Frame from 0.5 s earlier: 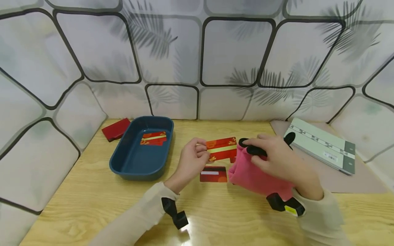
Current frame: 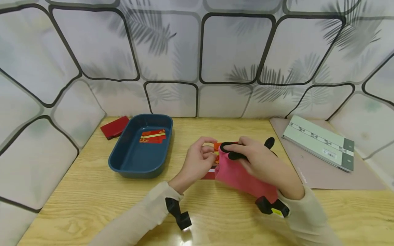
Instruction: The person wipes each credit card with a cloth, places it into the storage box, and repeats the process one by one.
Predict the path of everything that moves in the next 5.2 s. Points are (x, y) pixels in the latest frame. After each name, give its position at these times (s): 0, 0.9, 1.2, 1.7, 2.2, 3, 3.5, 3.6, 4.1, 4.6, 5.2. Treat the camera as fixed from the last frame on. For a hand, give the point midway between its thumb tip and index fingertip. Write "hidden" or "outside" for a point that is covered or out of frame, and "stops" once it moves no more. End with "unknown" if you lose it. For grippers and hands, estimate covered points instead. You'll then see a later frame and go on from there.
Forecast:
pink cloth with black trim: (244, 175) (252, 171) (257, 169) (271, 167) (252, 181) (250, 176) (258, 171) (261, 171) (265, 175) (241, 180) (245, 180)
red credit card with gold stripe: (217, 152) (223, 153) (224, 151) (226, 148) (225, 151) (224, 154) (226, 149) (226, 149) (224, 146) (221, 150) (218, 156)
right hand: (228, 153) (241, 146) (246, 143) (261, 140) (240, 152) (240, 149) (248, 143) (250, 142) (254, 146) (229, 154) (236, 152)

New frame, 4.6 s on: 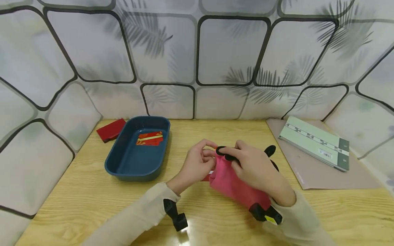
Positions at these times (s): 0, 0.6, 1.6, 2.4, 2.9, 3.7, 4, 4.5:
pink cloth with black trim: (239, 181) (243, 182) (252, 171) (248, 174) (266, 169) (273, 169) stops
red credit card with gold stripe: (218, 152) (215, 158) (151, 125) (154, 138) (152, 138) stops
left hand: (216, 154) (210, 154) (139, 124) (141, 132) (169, 129) (227, 150) (231, 153) (230, 156)
right hand: (226, 155) (234, 154) (242, 145) (238, 146) (256, 140) (266, 138) stops

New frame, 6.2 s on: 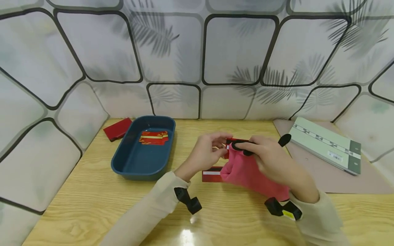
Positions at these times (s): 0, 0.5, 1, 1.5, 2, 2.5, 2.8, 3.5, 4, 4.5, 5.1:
pink cloth with black trim: (251, 174) (247, 177) (258, 172) (272, 169) (250, 177) (245, 181) (248, 183) (270, 176) (259, 184) (247, 185) (250, 183)
red credit card with gold stripe: (233, 143) (228, 145) (229, 148) (228, 149) (225, 153) (223, 152) (224, 158) (227, 151) (229, 154) (230, 151) (225, 160)
left hand: (230, 143) (230, 145) (223, 143) (216, 145) (225, 148) (227, 152) (224, 153) (217, 149) (221, 152) (226, 154) (224, 154)
right hand: (243, 148) (241, 149) (250, 144) (263, 141) (240, 150) (236, 155) (240, 153) (259, 146) (247, 155) (237, 159) (239, 156)

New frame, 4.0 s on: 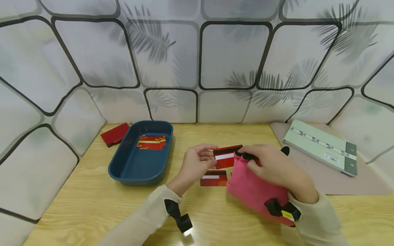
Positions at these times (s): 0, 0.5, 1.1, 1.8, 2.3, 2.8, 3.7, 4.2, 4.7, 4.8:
pink cloth with black trim: (256, 187) (245, 187) (247, 186) (264, 175) (267, 178) (266, 182) (248, 188) (248, 183) (264, 176) (269, 173)
red credit card with gold stripe: (226, 157) (227, 154) (222, 162) (219, 149) (221, 147) (219, 146) (222, 155) (222, 160) (226, 157) (226, 159)
left hand: (218, 155) (224, 157) (221, 157) (206, 147) (209, 143) (206, 148) (224, 163) (221, 162) (216, 155) (215, 154)
right hand: (244, 157) (234, 161) (236, 159) (253, 148) (255, 148) (252, 152) (233, 159) (239, 155) (252, 148) (256, 147)

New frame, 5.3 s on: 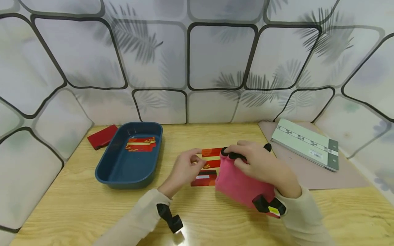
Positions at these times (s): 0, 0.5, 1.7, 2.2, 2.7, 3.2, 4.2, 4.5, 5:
pink cloth with black trim: (244, 183) (236, 179) (252, 179) (260, 180) (241, 186) (236, 186) (262, 174) (258, 180) (234, 186)
left hand: (205, 155) (213, 157) (207, 163) (206, 162) (214, 159) (212, 160) (207, 157) (209, 157) (213, 159)
right hand: (229, 155) (222, 156) (240, 151) (247, 153) (227, 159) (225, 158) (249, 146) (245, 150) (224, 159)

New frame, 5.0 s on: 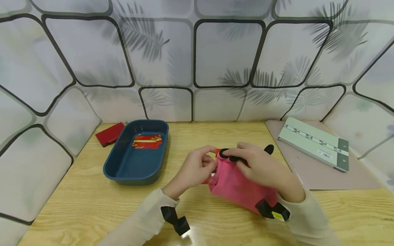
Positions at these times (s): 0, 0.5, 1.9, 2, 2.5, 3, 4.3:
pink cloth with black trim: (240, 184) (246, 183) (250, 179) (250, 180) (255, 180) (261, 177) (251, 171)
red credit card with gold stripe: (218, 153) (216, 158) (147, 134) (150, 138) (151, 142) stops
left hand: (219, 157) (212, 156) (138, 131) (138, 135) (157, 133) (192, 166) (200, 181)
right hand: (230, 158) (235, 153) (236, 153) (235, 155) (240, 153) (245, 149) (243, 142)

